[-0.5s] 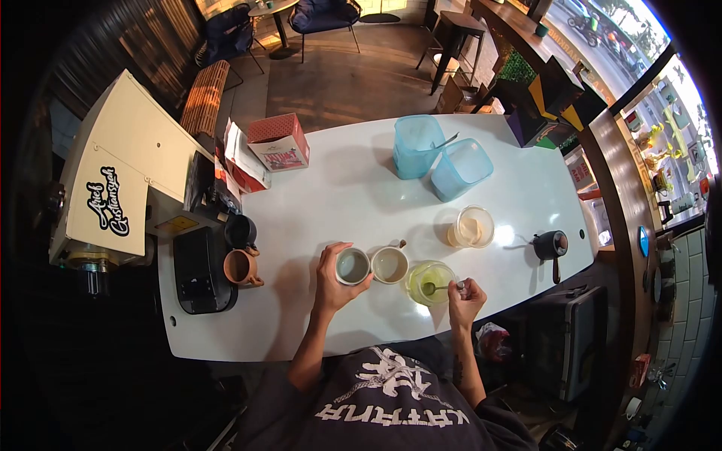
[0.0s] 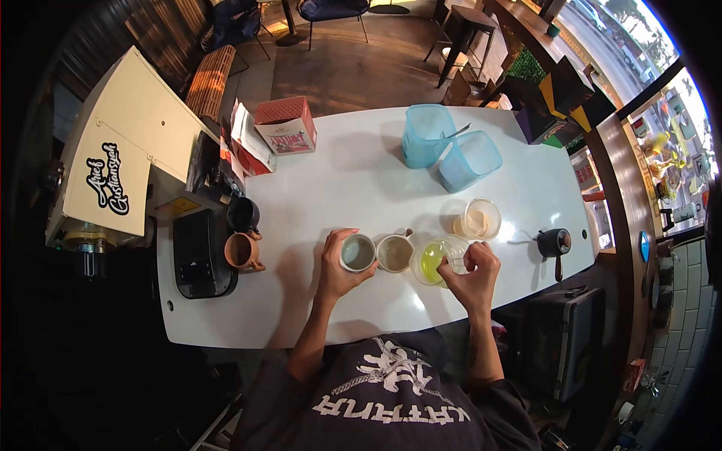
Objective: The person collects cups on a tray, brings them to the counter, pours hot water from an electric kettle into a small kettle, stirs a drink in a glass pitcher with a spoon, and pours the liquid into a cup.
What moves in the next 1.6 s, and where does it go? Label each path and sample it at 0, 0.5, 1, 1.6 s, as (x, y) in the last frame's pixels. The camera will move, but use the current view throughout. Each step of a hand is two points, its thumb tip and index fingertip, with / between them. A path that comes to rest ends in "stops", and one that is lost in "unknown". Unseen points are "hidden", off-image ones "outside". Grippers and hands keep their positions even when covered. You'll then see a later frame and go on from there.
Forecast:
glass pitcher with green drink: (439, 262) (428, 243) (424, 236) (424, 233)
metal spoon: (444, 260) (420, 244) (411, 246) (409, 246)
right hand: (448, 259)/(473, 269) (425, 251)/(444, 247) (415, 251)/(431, 241) (414, 252)/(425, 237)

